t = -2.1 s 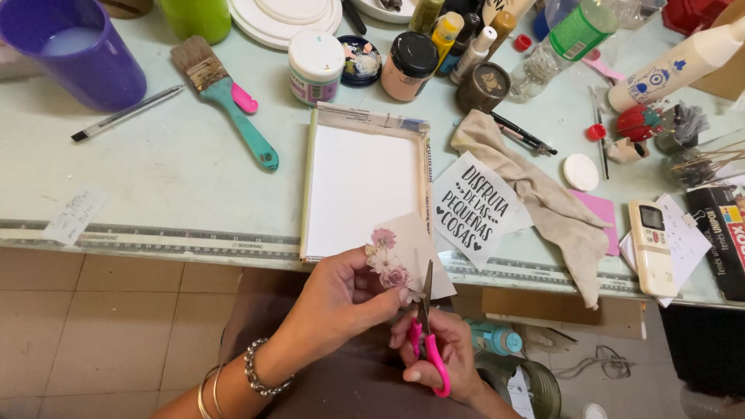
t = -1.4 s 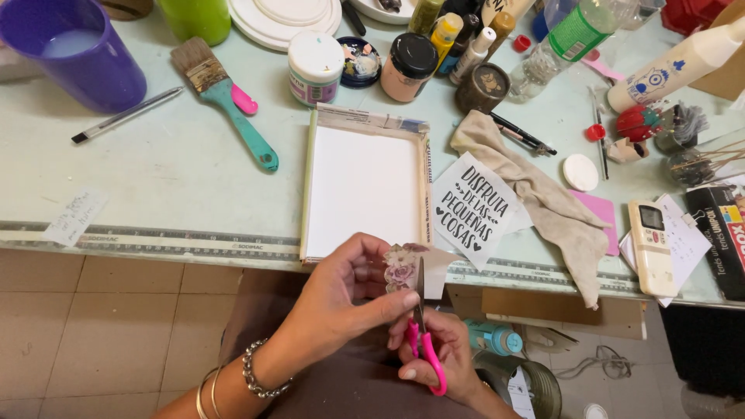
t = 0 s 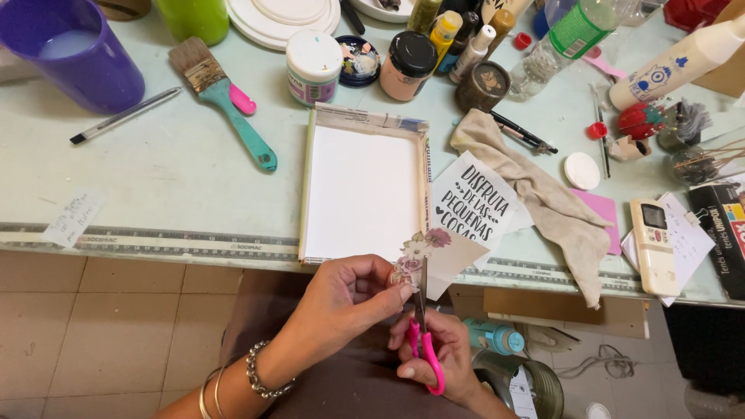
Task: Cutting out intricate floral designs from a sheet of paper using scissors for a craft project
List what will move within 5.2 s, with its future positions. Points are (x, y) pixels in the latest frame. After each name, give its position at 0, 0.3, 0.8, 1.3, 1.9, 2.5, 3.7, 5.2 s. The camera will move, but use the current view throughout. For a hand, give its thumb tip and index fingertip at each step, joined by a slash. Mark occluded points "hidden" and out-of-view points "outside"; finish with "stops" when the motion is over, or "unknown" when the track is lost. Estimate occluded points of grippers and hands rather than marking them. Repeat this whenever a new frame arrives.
floral printed paper: (436, 260) (443, 255) (444, 257) (449, 275) (441, 272) (442, 279) (439, 296) (430, 264)
left hand: (411, 291)/(397, 301) (405, 286)/(396, 292) (401, 280)/(397, 284) (403, 279)/(400, 284) (403, 282)/(396, 292) (403, 283)/(396, 290) (404, 285)/(393, 294) (404, 289)/(392, 293)

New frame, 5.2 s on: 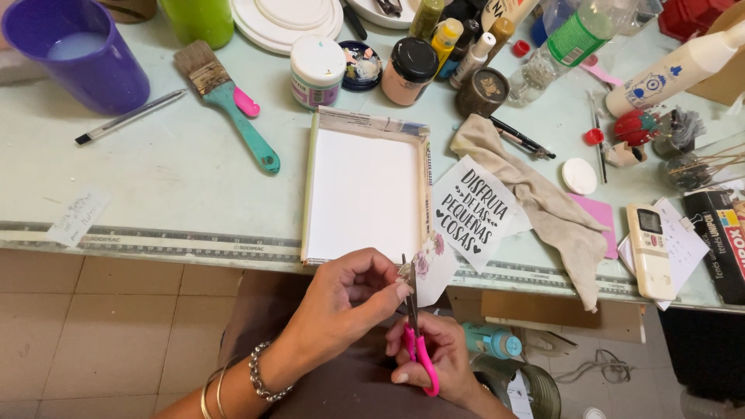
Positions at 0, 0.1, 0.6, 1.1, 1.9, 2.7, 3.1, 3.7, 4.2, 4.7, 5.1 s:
floral printed paper: (432, 265) (433, 272) (437, 270) (441, 269) (440, 265) (440, 279) (440, 266) (435, 273) (432, 269) (439, 265) (443, 267)
left hand: (405, 289)/(394, 293) (404, 287)/(393, 291) (412, 291)/(396, 299) (415, 294)/(398, 303) (417, 296)/(400, 303) (417, 294)/(397, 304) (413, 289)/(396, 303) (415, 299)/(398, 308) (416, 300)/(401, 308) (416, 300)/(398, 308) (415, 292)/(398, 303)
right hand: (390, 376)/(391, 343) (389, 377)/(391, 344) (405, 378)/(392, 338) (406, 379)/(395, 346) (407, 377)/(396, 346) (403, 374)/(395, 341) (405, 377)/(396, 343) (410, 385)/(393, 349) (407, 380)/(394, 343) (407, 377)/(397, 345) (403, 375)/(397, 341)

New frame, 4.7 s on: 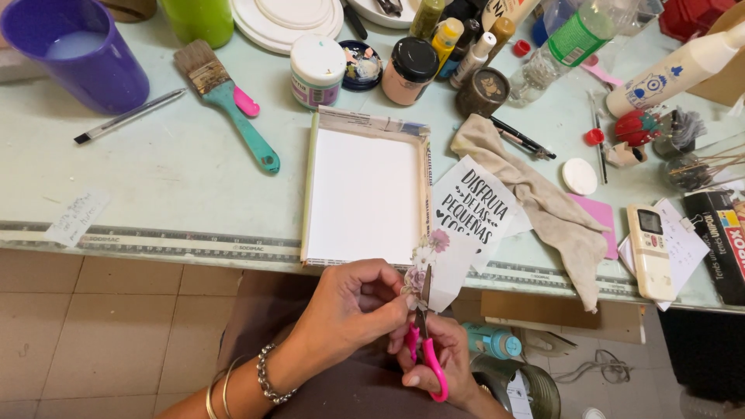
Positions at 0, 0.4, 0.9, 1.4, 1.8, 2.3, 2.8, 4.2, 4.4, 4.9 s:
floral printed paper: (439, 267) (443, 268) (439, 276) (443, 274) (424, 270) (419, 273) (420, 274) (420, 287) (408, 278) (406, 271)
right hand: (407, 378)/(397, 347) (403, 376)/(397, 342) (410, 387)/(398, 343) (408, 385)/(393, 351) (410, 386)/(398, 353) (416, 387)/(395, 348) (413, 388)/(396, 348) (408, 381)/(397, 344) (404, 380)/(423, 319) (399, 381)/(395, 344)

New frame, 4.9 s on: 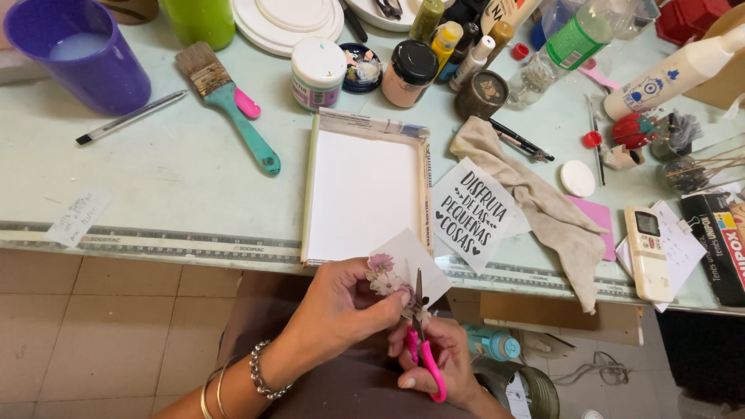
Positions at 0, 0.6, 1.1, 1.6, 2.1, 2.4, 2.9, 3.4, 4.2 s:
floral printed paper: (406, 271) (414, 277) (413, 278) (410, 277) (378, 272) (378, 273) (417, 281) (427, 288) (421, 289)
left hand: (414, 298)/(404, 313) (415, 299)/(400, 312) (412, 300)/(399, 307) (405, 300)/(406, 291) (377, 290)/(368, 284) (374, 293)/(364, 261) (414, 300)/(408, 298) (433, 302)/(422, 314) (432, 302)/(416, 316)
right hand: (399, 381)/(395, 345) (407, 386)/(393, 347) (403, 383)/(394, 348) (408, 388)/(398, 343) (425, 392)/(415, 343) (433, 392)/(418, 345) (420, 390)/(403, 345) (424, 389)/(402, 344) (426, 385)/(400, 341)

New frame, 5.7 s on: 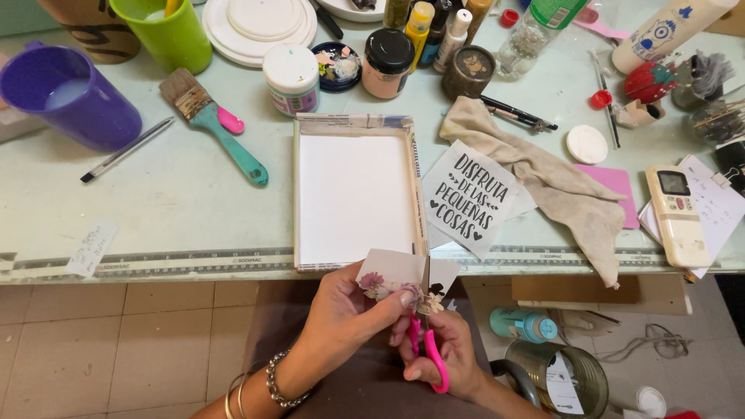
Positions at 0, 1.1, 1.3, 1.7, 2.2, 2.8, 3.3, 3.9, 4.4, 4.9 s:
pink-handled scissors: (425, 326) (420, 328) (419, 327) (417, 326) (412, 325) (415, 322) (406, 323) (418, 332) stops
floral printed paper: (400, 279) (403, 264) (403, 264) (402, 261) (396, 262) (367, 263) (367, 262) (406, 267) (411, 282) (409, 280)
left hand: (412, 296)/(404, 305) (400, 286)/(399, 286) (398, 285)/(397, 285) (396, 283)/(384, 295) (392, 286)/(391, 284) (365, 284)/(363, 285) (365, 288)/(363, 282) (397, 287)/(391, 298) (405, 298)/(380, 311) (399, 302)/(373, 309)
right hand: (408, 374)/(398, 337) (401, 376)/(395, 338) (402, 374)/(397, 339) (397, 373)/(395, 343) (395, 375)/(396, 343) (412, 381)/(404, 339) (401, 382)/(397, 337) (406, 386)/(396, 343) (409, 390)/(392, 344) (400, 387)/(391, 344)

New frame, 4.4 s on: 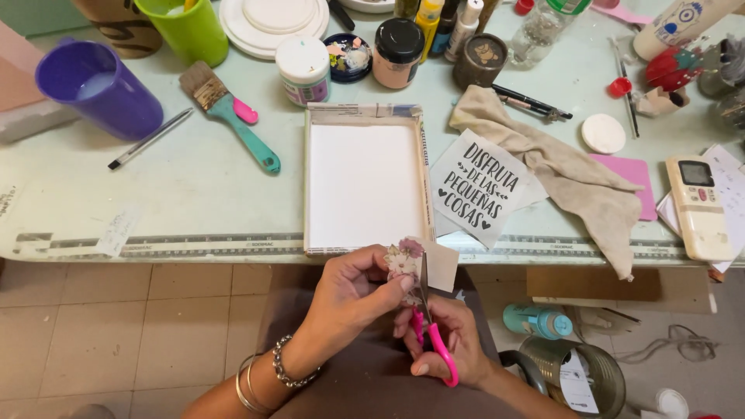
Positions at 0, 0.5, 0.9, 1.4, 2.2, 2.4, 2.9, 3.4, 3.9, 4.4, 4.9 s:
floral printed paper: (419, 264) (417, 263) (419, 268) (417, 267) (419, 266) (417, 264) (414, 264) (411, 261) (408, 258) (405, 256) (414, 270)
left hand: (413, 280)/(388, 292) (407, 283)/(382, 289) (405, 276)/(385, 286) (406, 280)/(377, 289) (408, 281)/(380, 289) (407, 281)/(380, 289) (409, 283)/(385, 291) (408, 280)/(387, 290) (401, 270)/(382, 282) (394, 266)/(377, 280) (403, 280)/(388, 285)
right hand: (416, 369)/(400, 327) (407, 366)/(399, 327) (408, 369)/(400, 328) (405, 367)/(399, 330) (402, 368)/(399, 330) (404, 365)/(399, 331) (405, 362)/(401, 327) (403, 360)/(401, 328) (396, 358)/(399, 327) (393, 358)/(397, 326) (408, 368)/(398, 326)

